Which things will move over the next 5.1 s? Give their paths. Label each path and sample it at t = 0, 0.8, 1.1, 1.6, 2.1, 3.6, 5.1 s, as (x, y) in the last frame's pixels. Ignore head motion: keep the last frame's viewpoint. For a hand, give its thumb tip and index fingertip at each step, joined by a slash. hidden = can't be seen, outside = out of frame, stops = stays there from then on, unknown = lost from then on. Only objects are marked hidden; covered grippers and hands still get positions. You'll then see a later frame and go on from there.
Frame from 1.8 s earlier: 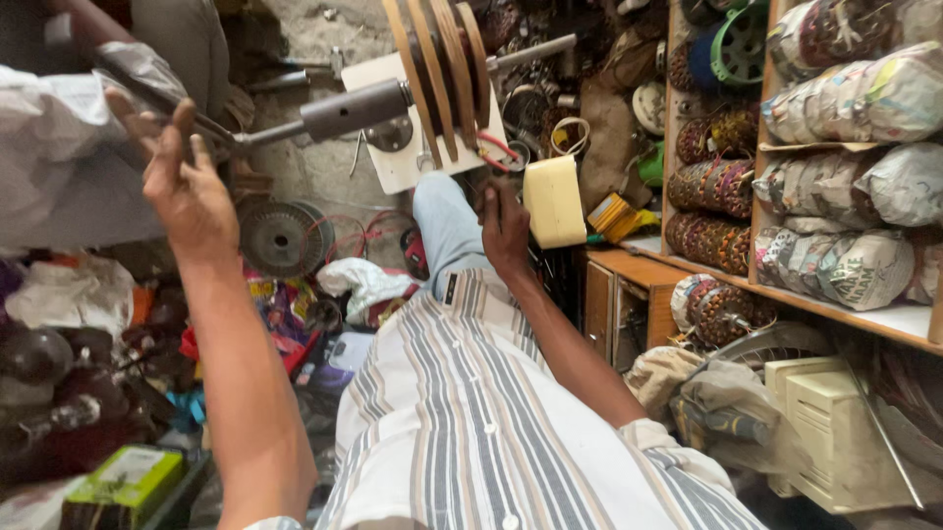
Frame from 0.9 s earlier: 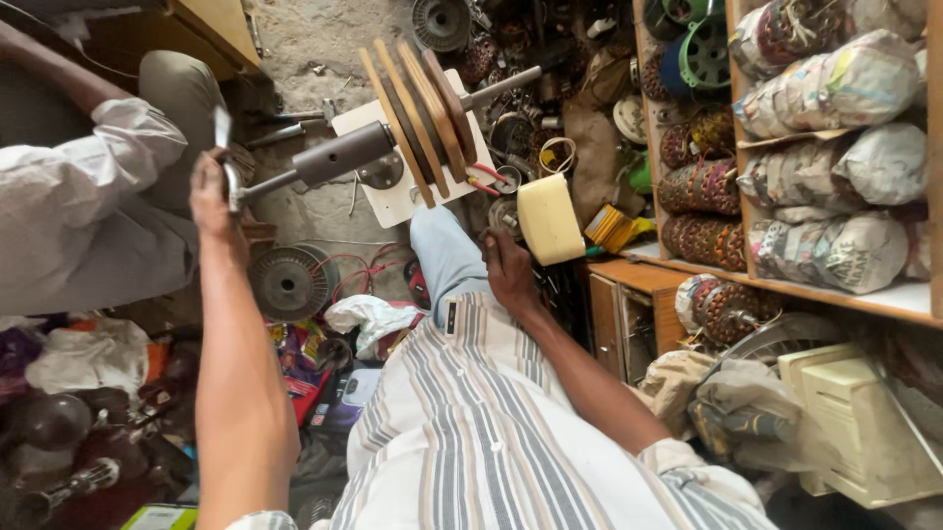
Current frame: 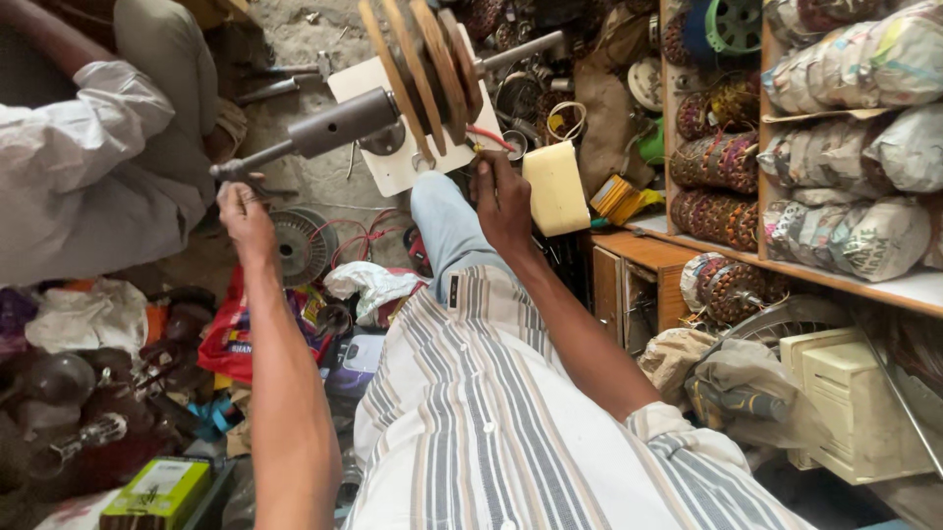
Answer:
hand-cranked coil winder with wooden discs: (421, 74) (413, 78) (416, 66) (420, 79) (412, 67) (420, 86) (416, 109)
left hand: (242, 185)/(255, 178) (143, 119)/(150, 86) (233, 176)/(241, 159) (185, 122)/(189, 105) (89, 150)/(74, 106) (156, 142)/(109, 114) (162, 156)/(184, 136)
right hand: (484, 163)/(477, 163) (485, 182)/(479, 182) (488, 180)/(479, 179) (488, 179)/(481, 174) (492, 210)/(486, 204) (486, 176)/(480, 175) (477, 193)/(472, 195)

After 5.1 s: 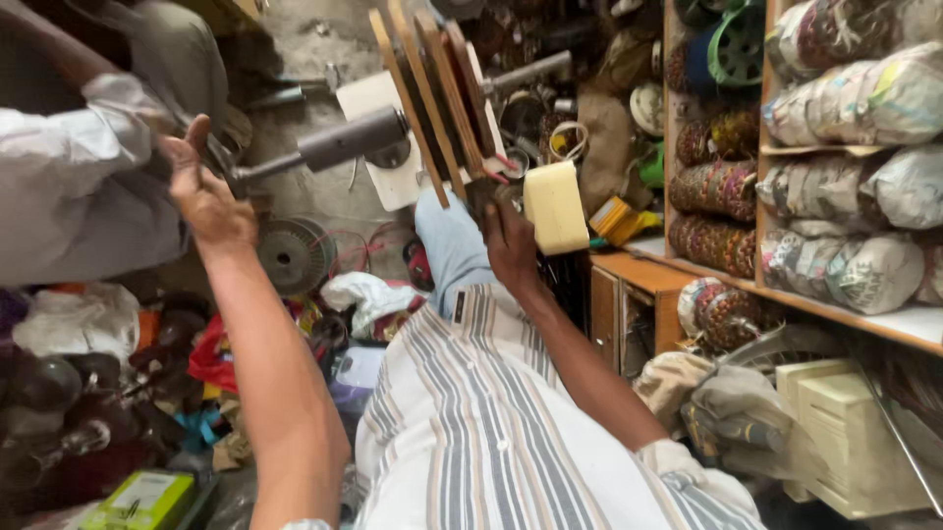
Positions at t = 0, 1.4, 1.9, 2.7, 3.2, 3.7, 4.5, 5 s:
hand-cranked coil winder with wooden discs: (432, 106) (437, 82) (437, 72) (445, 97) (427, 51) (443, 79) (437, 58) (444, 97)
left hand: (170, 141)/(193, 122) (171, 125)/(147, 102) (167, 207)/(120, 167) (180, 196)/(167, 155) (234, 192)/(223, 169) (191, 117)/(205, 98) (216, 127)/(219, 121) (189, 107)/(183, 91)
right hand: (491, 195)/(485, 196) (500, 204)/(495, 196) (504, 189)/(496, 190) (495, 172)/(491, 154) (494, 196)/(488, 201) (494, 172)/(487, 173) (491, 177)/(486, 170) (497, 173)/(491, 167)

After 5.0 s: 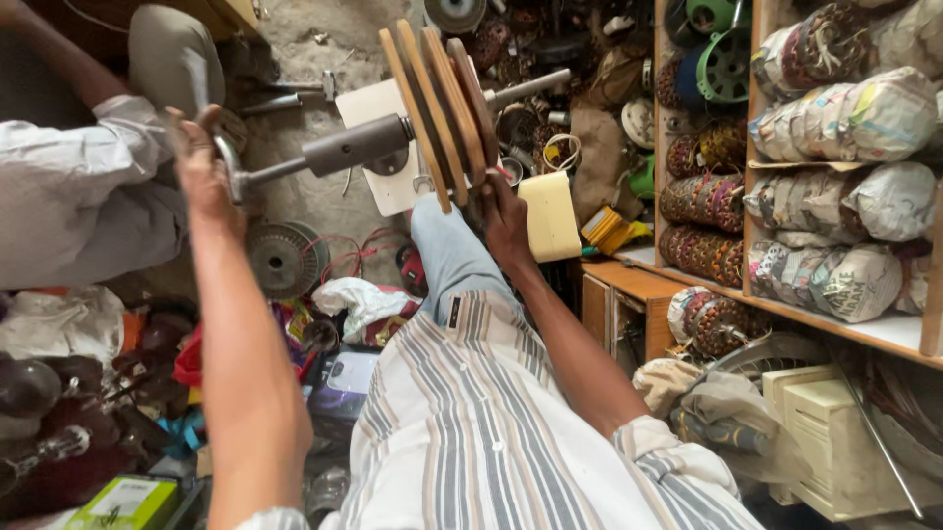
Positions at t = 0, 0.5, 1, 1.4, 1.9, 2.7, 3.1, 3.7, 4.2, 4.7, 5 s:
hand-cranked coil winder with wooden discs: (436, 115) (423, 96) (442, 104) (430, 88) (439, 99) (423, 99) (430, 99) (442, 89) (445, 104) (430, 76) (442, 100)
left hand: (188, 129)/(180, 112) (146, 148)/(131, 115) (214, 229)/(190, 193) (158, 131)/(127, 102) (188, 203)/(158, 157) (141, 157)/(141, 125) (228, 235)/(226, 213) (241, 212)/(241, 198) (227, 152)/(246, 139) (128, 131)/(138, 105) (225, 149)/(237, 132)
right hand: (489, 189)/(483, 182) (485, 211)/(481, 206) (494, 180)/(485, 174) (485, 190)/(477, 182) (489, 192)/(482, 195) (489, 198)/(482, 185) (491, 210)/(485, 207) (499, 212)/(492, 213) (498, 223)/(491, 227) (502, 227)/(496, 226) (492, 200)/(484, 199)

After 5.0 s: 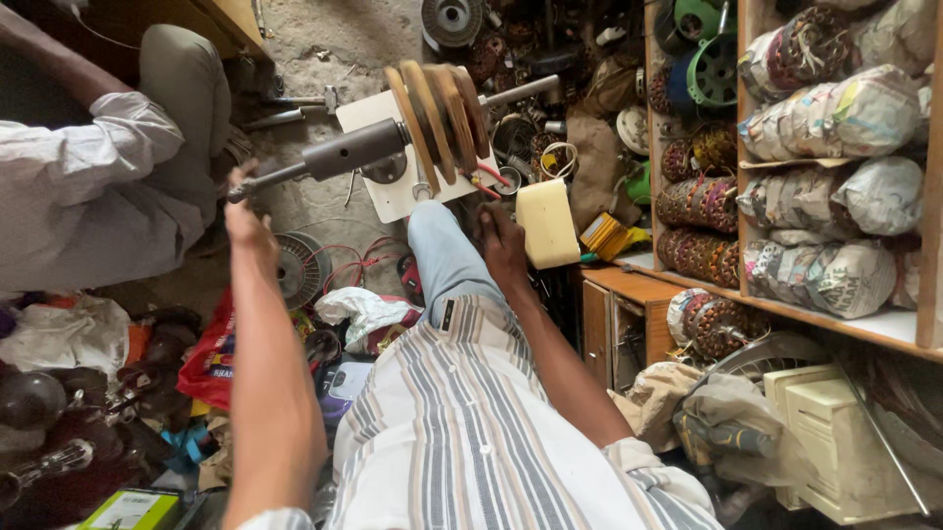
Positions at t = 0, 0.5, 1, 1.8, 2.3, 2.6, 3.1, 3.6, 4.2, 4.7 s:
hand-cranked coil winder with wooden discs: (436, 124) (410, 104) (419, 130) (419, 109) (408, 137) (418, 115) (404, 119) (408, 119) (415, 96) (418, 122)
left hand: (235, 175)/(246, 159) (149, 163)/(130, 132) (196, 237)/(179, 205) (148, 146)/(143, 129) (180, 257)/(158, 229) (191, 178)/(179, 156) (124, 222)/(125, 190) (219, 234)/(214, 215) (216, 187)/(202, 161) (190, 167)/(188, 152)
right hand: (485, 214)/(477, 214) (480, 218)/(476, 221) (475, 207)/(466, 208) (487, 235)/(480, 237) (466, 207)/(459, 197) (470, 232)/(465, 227) (468, 223)/(462, 222) (468, 227)/(461, 227) (475, 215)/(466, 217) (477, 220)/(469, 221)

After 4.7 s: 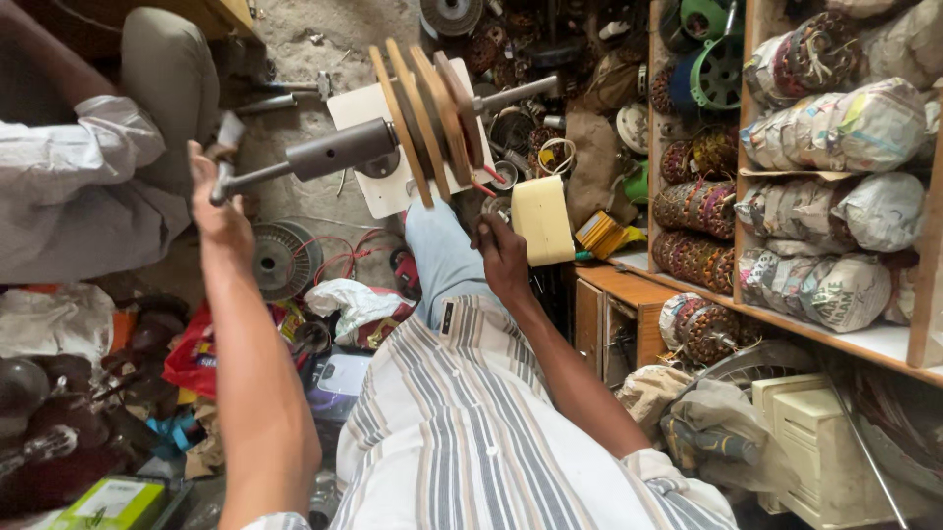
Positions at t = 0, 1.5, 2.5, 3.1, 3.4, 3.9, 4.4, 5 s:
left hand: (193, 157)/(190, 141) (194, 223)/(184, 187) (139, 181)/(94, 156) (151, 185)/(158, 165) (226, 202)/(222, 181) (194, 152)/(192, 137) (165, 195)/(158, 163) (193, 213)/(203, 189)
right hand: (482, 223)/(474, 224) (479, 208)/(472, 203) (475, 215)/(467, 216) (475, 218)/(470, 214) (475, 221)/(468, 221) (475, 212)/(469, 212) (481, 211)/(474, 212) (482, 216)/(476, 217)

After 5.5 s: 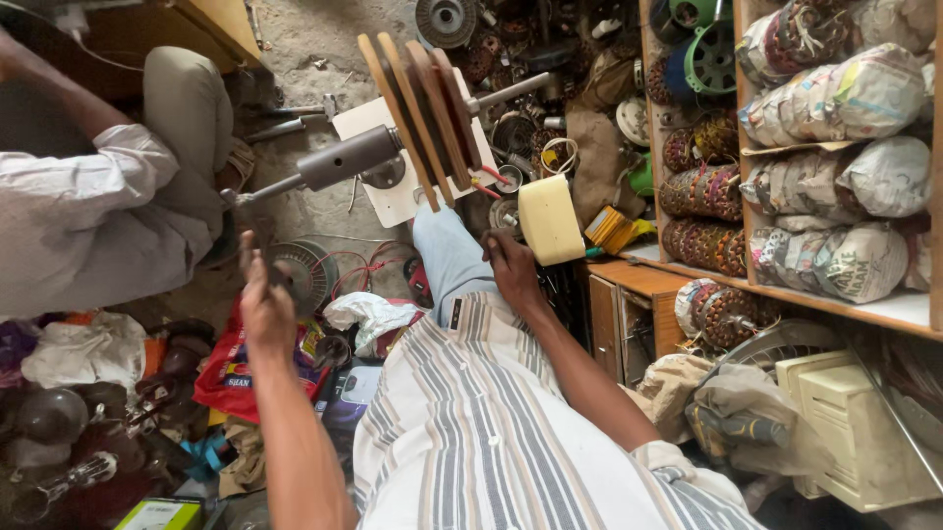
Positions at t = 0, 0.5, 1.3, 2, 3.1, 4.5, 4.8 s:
hand-cranked coil winder with wooden discs: (418, 119) (438, 134) (423, 128) (434, 129) (419, 132) (422, 130) (428, 133)
left hand: (250, 255)/(244, 227) (229, 182)/(249, 166) (243, 220)/(257, 208) (254, 217)/(246, 202) (192, 179)/(217, 160) (190, 178)/(193, 158) (243, 238)/(233, 221)
right hand: (492, 240)/(486, 242) (490, 223)/(484, 209) (483, 224)/(475, 212) (483, 207)/(476, 211) (485, 233)/(479, 227) (484, 227)/(478, 222) (482, 221)/(474, 210)

